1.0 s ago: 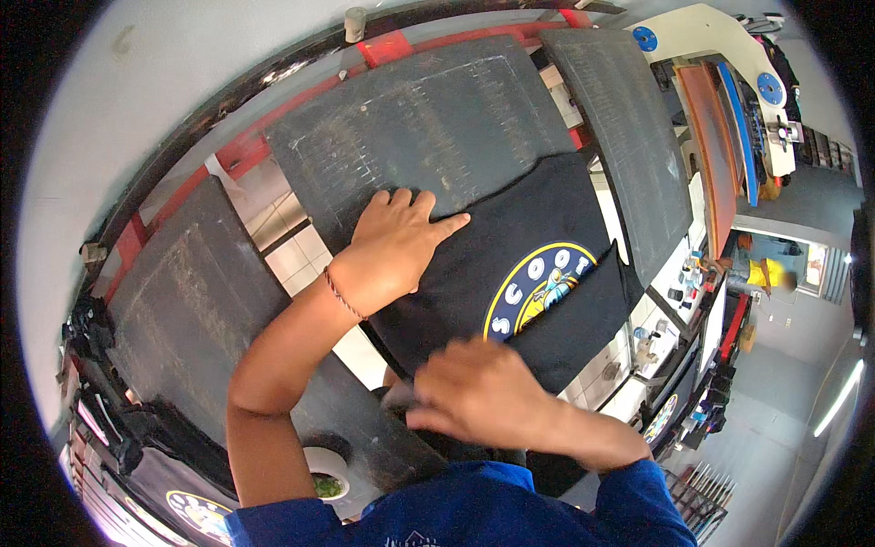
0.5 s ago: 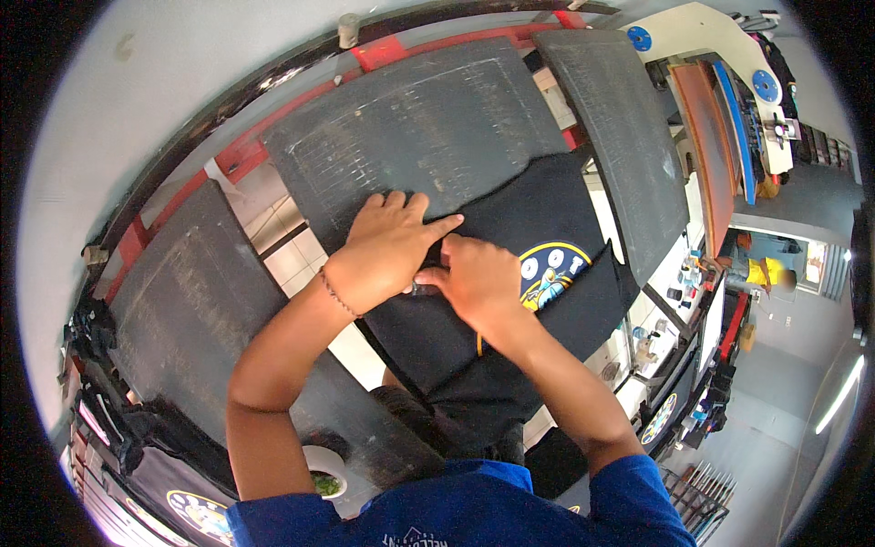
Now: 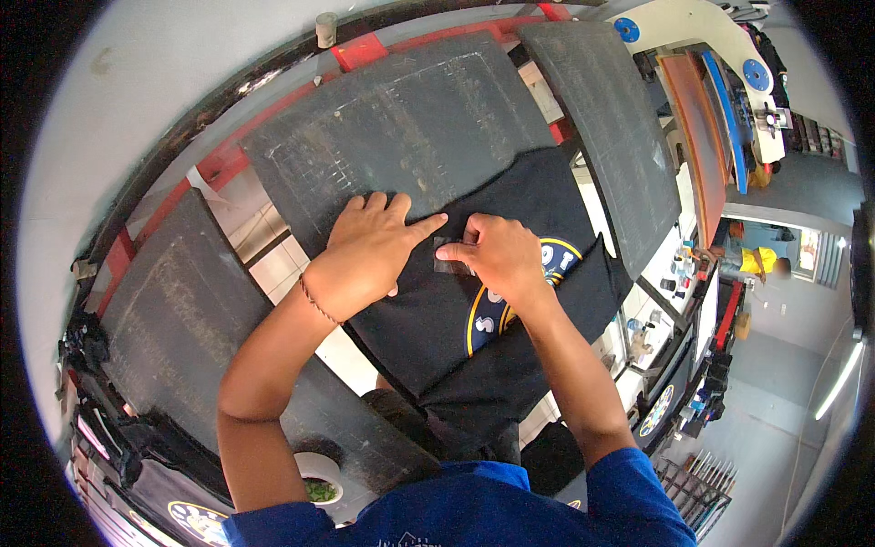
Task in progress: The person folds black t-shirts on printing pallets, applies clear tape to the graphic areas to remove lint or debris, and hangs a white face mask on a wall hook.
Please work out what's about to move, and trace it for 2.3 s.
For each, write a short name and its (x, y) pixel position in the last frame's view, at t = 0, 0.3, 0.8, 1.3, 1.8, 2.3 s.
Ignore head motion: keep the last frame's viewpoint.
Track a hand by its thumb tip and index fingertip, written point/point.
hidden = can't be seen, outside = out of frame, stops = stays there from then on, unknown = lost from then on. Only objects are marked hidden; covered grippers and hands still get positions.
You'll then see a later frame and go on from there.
piece of clear tape: (450, 256) (391, 378) (489, 224) (485, 225) (489, 267) (424, 419)
right hand: (439, 254)/(475, 249) (398, 388)/(426, 363) (478, 223)/(508, 220) (474, 232)/(504, 229) (475, 285)/(506, 273) (436, 412)/(464, 379)

